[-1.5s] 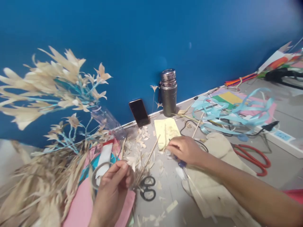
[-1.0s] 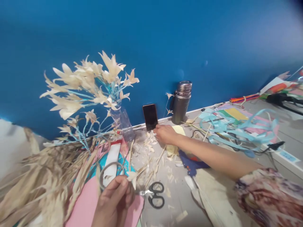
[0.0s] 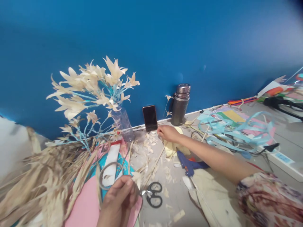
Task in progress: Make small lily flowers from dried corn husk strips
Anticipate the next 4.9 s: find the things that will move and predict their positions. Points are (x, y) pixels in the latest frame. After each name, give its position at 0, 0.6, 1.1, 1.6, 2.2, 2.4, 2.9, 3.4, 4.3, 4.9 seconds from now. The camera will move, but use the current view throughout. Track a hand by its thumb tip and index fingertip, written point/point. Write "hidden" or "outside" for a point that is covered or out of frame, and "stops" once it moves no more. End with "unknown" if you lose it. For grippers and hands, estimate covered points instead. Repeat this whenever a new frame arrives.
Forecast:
small corn husk lily flower: (137, 177) (132, 182) (152, 178) (155, 175) (158, 174) (157, 174) (154, 177) (151, 176) (156, 176) (158, 189)
corn husk petal: (157, 132) (156, 139) (161, 174) (161, 179) (163, 180) (161, 181) hidden hidden hidden hidden
left hand: (133, 178)/(130, 193) (128, 181)/(127, 191) (151, 180)/(148, 184) (155, 176)/(151, 180) (156, 178)/(153, 178) (156, 178)/(154, 178) (152, 179)/(150, 182) (148, 178)/(148, 185) (155, 187)/(156, 186) (155, 179)/(155, 185)
right hand: (159, 133)/(158, 133) (158, 141)/(159, 143) (169, 175)/(169, 180) (167, 178)/(165, 180) (167, 179)/(167, 180) (167, 182)/(164, 184) (169, 180)/(167, 184) (165, 171)/(164, 170) (165, 173)/(166, 176) (165, 189)/(169, 196)

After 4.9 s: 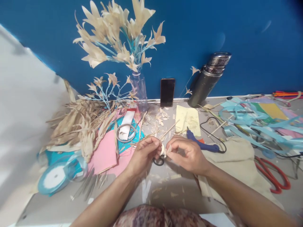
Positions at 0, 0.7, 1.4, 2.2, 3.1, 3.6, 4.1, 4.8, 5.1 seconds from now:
small corn husk lily flower: (162, 150) (165, 150) (165, 152) (162, 148) (160, 147) (165, 148) (165, 150) (164, 147) (161, 143)
left hand: (160, 142)/(160, 147) (164, 146)/(162, 148) (165, 147)/(162, 147) (162, 144)/(158, 145) (161, 149)/(158, 146) (163, 147)/(160, 149) (165, 149)/(161, 149) (168, 149)/(165, 151) (164, 146)/(162, 147)
right hand: (168, 152)/(170, 157) (169, 146)/(163, 146) (168, 148)/(164, 150) (165, 149)/(165, 153) (166, 152)/(166, 150) (166, 152)/(166, 148) (168, 150)/(167, 141) (168, 146)/(167, 145) (169, 145)/(168, 144)

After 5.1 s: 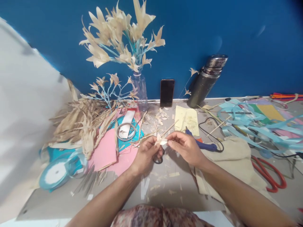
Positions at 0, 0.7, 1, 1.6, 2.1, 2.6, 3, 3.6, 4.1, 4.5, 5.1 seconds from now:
small corn husk lily flower: (160, 141) (161, 140) (162, 141) (163, 143) stops
left hand: (163, 143)/(161, 145) (164, 145)/(160, 148) (164, 146)/(161, 147) (165, 147)/(162, 149) (165, 147)/(161, 150) (166, 149)/(163, 151) (166, 147)/(163, 150) (163, 146)/(161, 150) (165, 146)/(163, 150) stops
right hand: (168, 142)/(167, 142) (168, 144)/(168, 140) (167, 145)/(167, 146) (168, 146)/(166, 146) (166, 146)/(166, 147) (166, 146)/(168, 147) (166, 146)/(167, 147) (170, 147)/(168, 145) (169, 148)/(168, 149) (169, 148)/(169, 151) (168, 147)/(170, 152)

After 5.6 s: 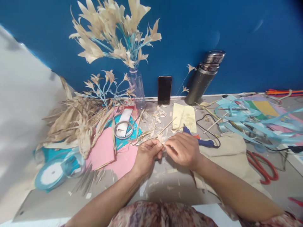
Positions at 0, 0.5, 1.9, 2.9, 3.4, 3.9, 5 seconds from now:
small corn husk lily flower: (161, 141) (161, 140) (151, 134) (142, 129) (141, 127) (146, 129) (153, 135)
corn husk petal: hidden hidden hidden hidden hidden (158, 132) (158, 142)
left hand: (164, 144)/(163, 149) (163, 143)/(161, 147) (153, 136)/(150, 139) (146, 132)/(144, 134) (144, 130)/(143, 133) (150, 134)/(146, 135) (157, 137)/(152, 139)
right hand: (166, 144)/(168, 148) (167, 143)/(165, 145) (168, 137)/(166, 139) (177, 111)/(176, 114) (167, 107)/(166, 108) (162, 134)/(164, 136) (163, 148)/(162, 147)

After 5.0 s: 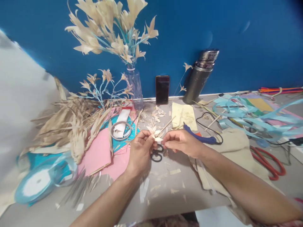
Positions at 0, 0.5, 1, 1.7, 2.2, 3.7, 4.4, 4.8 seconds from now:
small corn husk lily flower: (153, 132) (152, 132) (152, 132) (153, 134) (154, 136) (158, 135) (159, 133) (161, 125)
corn husk petal: (159, 139) (159, 141) (158, 141) (158, 142) (158, 142) (164, 136) (163, 135) (166, 133)
left hand: (157, 134)/(152, 136) (157, 135)/(151, 138) (157, 135)/(151, 138) (156, 137)/(153, 139) (156, 136)/(153, 138) (165, 140)/(160, 144) (163, 137)/(159, 139) (166, 130)/(160, 132)
right hand: (164, 145)/(163, 145) (162, 142)/(164, 144) (162, 143)/(162, 144) (161, 148)/(161, 147) (164, 141)/(162, 143) (161, 143)/(168, 143) (164, 137)/(167, 141) (167, 133)/(169, 135)

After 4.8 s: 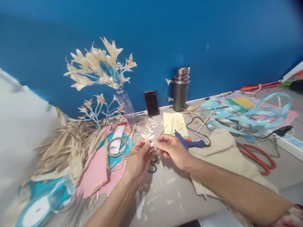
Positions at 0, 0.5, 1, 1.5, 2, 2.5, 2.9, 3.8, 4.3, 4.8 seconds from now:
small corn husk lily flower: (148, 137) (158, 120) (163, 127) (161, 116) (173, 122) (181, 127) (183, 125) (185, 129) (185, 131) (183, 127)
blue hot glue gun: (186, 143) (181, 142) (184, 138) (187, 131) (206, 120) (203, 122) (203, 122) (195, 123) (196, 125) (201, 122)
left hand: (152, 141)/(149, 143) (164, 121)/(158, 122) (165, 123)/(161, 125) (165, 119)/(160, 121) (174, 120)/(170, 123) (179, 123)/(175, 124) (186, 128)/(182, 131) (188, 131)/(183, 131) (191, 133)/(186, 133) (184, 127)/(180, 130)
right hand: (153, 144)/(156, 146) (191, 144)/(188, 144) (191, 142)/(187, 140) (186, 138)/(186, 135) (191, 126)/(194, 124) (188, 129)/(193, 126) (187, 127)/(192, 126) (185, 131)/(187, 132) (186, 133)/(188, 131) (187, 128)/(192, 127)

